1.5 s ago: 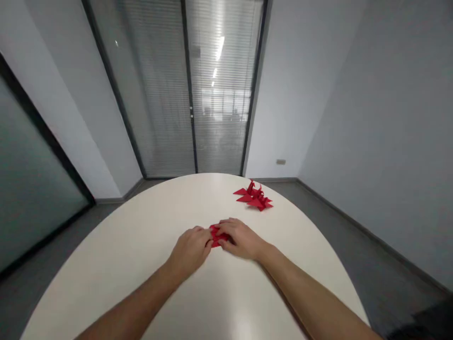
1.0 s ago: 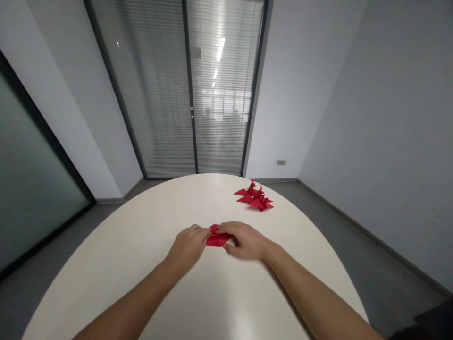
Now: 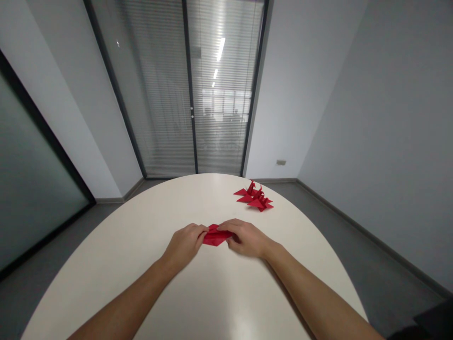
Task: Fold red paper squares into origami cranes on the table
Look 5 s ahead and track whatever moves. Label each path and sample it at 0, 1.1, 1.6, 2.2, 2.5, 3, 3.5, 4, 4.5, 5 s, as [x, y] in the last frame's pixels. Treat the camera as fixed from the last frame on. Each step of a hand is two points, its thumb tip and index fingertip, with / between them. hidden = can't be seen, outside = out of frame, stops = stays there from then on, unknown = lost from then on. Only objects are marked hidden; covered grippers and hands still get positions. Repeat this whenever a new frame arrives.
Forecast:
partly folded red origami paper: [217, 235] [215, 225] [215, 231] [219, 233] [220, 230] [217, 227] [217, 226] [218, 227] [217, 230] [216, 231]
left hand: [203, 233]/[208, 233] [201, 226]/[205, 223] [205, 229]/[210, 227] [204, 234]/[211, 232] [209, 240]/[216, 238] [207, 237]/[210, 235] [207, 234]/[211, 235] [211, 239]/[216, 240] [213, 245]/[221, 246] [212, 243]/[222, 237]
right hand: [233, 241]/[215, 230] [227, 226]/[223, 221] [228, 220]/[225, 220] [230, 222]/[228, 224] [228, 221]/[226, 218] [222, 237]/[214, 225] [223, 230]/[221, 232] [226, 227]/[224, 226] [221, 235]/[218, 229] [224, 250]/[215, 229]

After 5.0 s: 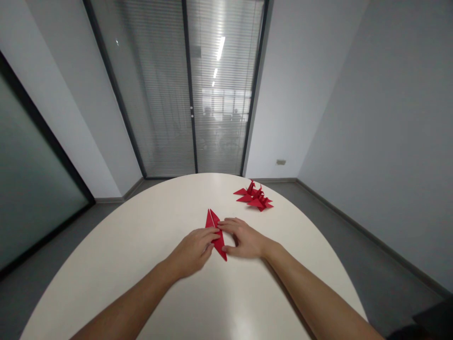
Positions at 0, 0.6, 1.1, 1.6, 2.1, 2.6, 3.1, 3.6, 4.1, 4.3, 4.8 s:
left hand: [212, 245]/[222, 238] [212, 244]/[218, 237] [209, 235]/[210, 240] [208, 235]/[210, 238] [207, 232]/[210, 234] [199, 235]/[209, 234] [204, 250]/[214, 230] [210, 249]/[213, 228] [207, 239]/[206, 223] [209, 238]/[218, 231] [211, 235]/[215, 233]
right hand: [224, 252]/[215, 230] [224, 250]/[216, 237] [224, 240]/[223, 244] [224, 240]/[217, 239] [221, 245]/[209, 239] [223, 249]/[212, 240] unknown

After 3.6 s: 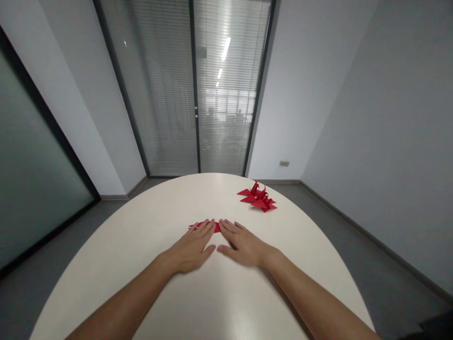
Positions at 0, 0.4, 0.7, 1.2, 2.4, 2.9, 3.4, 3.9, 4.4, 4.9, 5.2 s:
left hand: [214, 247]/[217, 227] [211, 238]/[210, 222] [213, 236]/[222, 230] [215, 234]/[219, 232] [208, 222]/[212, 220] [219, 225]/[220, 222] [219, 227]/[216, 219] [217, 225]/[219, 226] [215, 229]/[219, 229] stops
right hand: [219, 251]/[217, 226] [224, 237]/[217, 229] [225, 234]/[218, 231] [226, 232]/[219, 231] [225, 226]/[230, 208] [221, 229]/[221, 222] [223, 225]/[222, 223] [225, 221]/[226, 223] [232, 216]/[233, 219] [233, 214]/[233, 217] [236, 214]/[235, 207]

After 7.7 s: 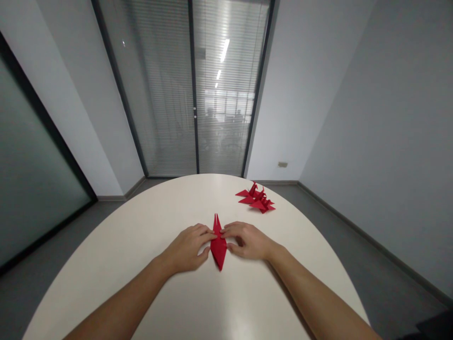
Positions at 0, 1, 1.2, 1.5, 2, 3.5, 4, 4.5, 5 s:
partly folded red origami paper: [219, 243] [218, 241] [218, 240] [218, 240] [218, 243] [219, 238] [220, 240] [219, 241] [218, 231]
left hand: [207, 249]/[219, 240] [210, 233]/[213, 224] [209, 232]/[212, 219] [210, 232]/[213, 216] [210, 237]/[219, 237] [216, 246]/[217, 228] [215, 247]/[220, 229] [206, 244]/[219, 228] [207, 233]/[218, 228]
right hand: [230, 246]/[219, 240] [224, 231]/[222, 229] [224, 228]/[221, 225] [224, 229]/[223, 220] [223, 231]/[219, 232] [226, 234]/[220, 225] [227, 235]/[220, 235] [225, 234]/[221, 234] [226, 227]/[222, 228]

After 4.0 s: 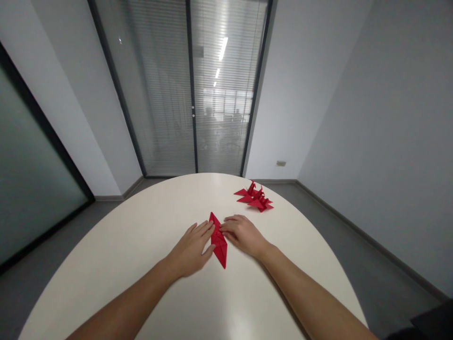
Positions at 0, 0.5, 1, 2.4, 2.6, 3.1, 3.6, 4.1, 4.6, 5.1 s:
partly folded red origami paper: [218, 239] [217, 240] [216, 230] [219, 241] [221, 241] [221, 241] [220, 236] [218, 234] [221, 235] [218, 223]
left hand: [213, 246]/[218, 228] [204, 242]/[217, 227] [205, 231]/[216, 226] [215, 231]/[218, 229] [213, 232]/[218, 230] [215, 233]/[215, 231] [212, 229]/[212, 230] [212, 227]/[213, 230] [214, 234]/[214, 233] [214, 229]/[210, 227]
right hand: [225, 233]/[218, 234] [223, 232]/[219, 233] [224, 226]/[220, 226] [223, 229]/[219, 229] [225, 228]/[220, 230] [220, 233]/[217, 222] [220, 232]/[217, 226] [219, 230]/[218, 229] [221, 227]/[220, 220] [217, 234]/[217, 230]

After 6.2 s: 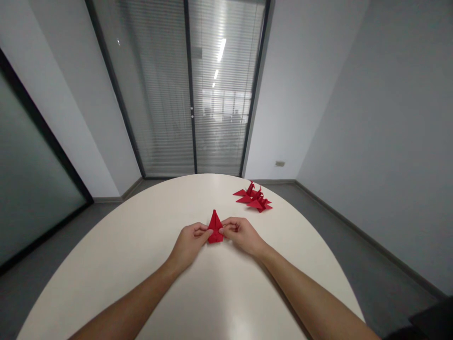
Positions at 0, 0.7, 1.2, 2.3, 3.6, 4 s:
left hand: [216, 231]/[214, 233] [210, 232]/[213, 230] [213, 231]/[213, 230] [210, 229]/[212, 223] stops

